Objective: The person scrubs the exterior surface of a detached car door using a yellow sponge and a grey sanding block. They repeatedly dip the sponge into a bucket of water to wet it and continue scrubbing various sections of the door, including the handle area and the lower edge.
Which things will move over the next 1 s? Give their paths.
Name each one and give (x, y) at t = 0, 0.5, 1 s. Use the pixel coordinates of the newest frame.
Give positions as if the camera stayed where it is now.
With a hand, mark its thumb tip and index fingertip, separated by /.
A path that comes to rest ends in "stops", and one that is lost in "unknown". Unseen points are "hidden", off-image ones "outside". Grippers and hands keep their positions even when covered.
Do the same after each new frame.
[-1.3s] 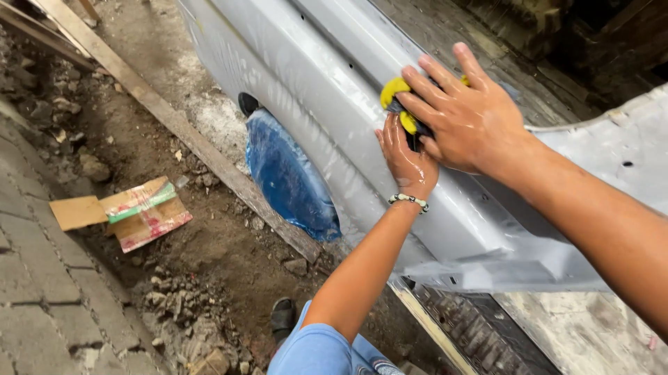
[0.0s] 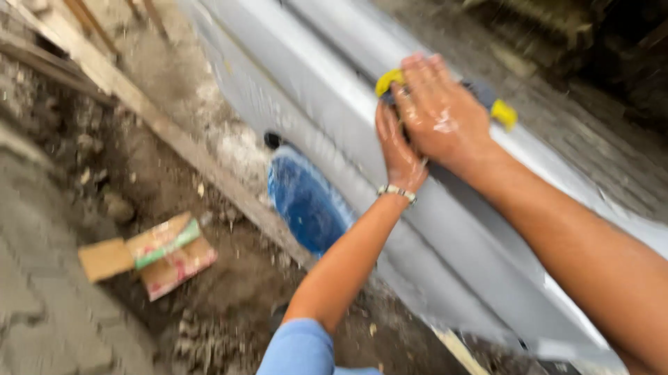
yellow and grey sponge cloth: (428, 96) outside (360, 59)
left hand: (419, 129)/(395, 104) (320, 36)/(293, 16) (352, 74)/(330, 51)
right hand: (406, 114)/(397, 86) (283, 10)/outside (366, 96)/(359, 38)

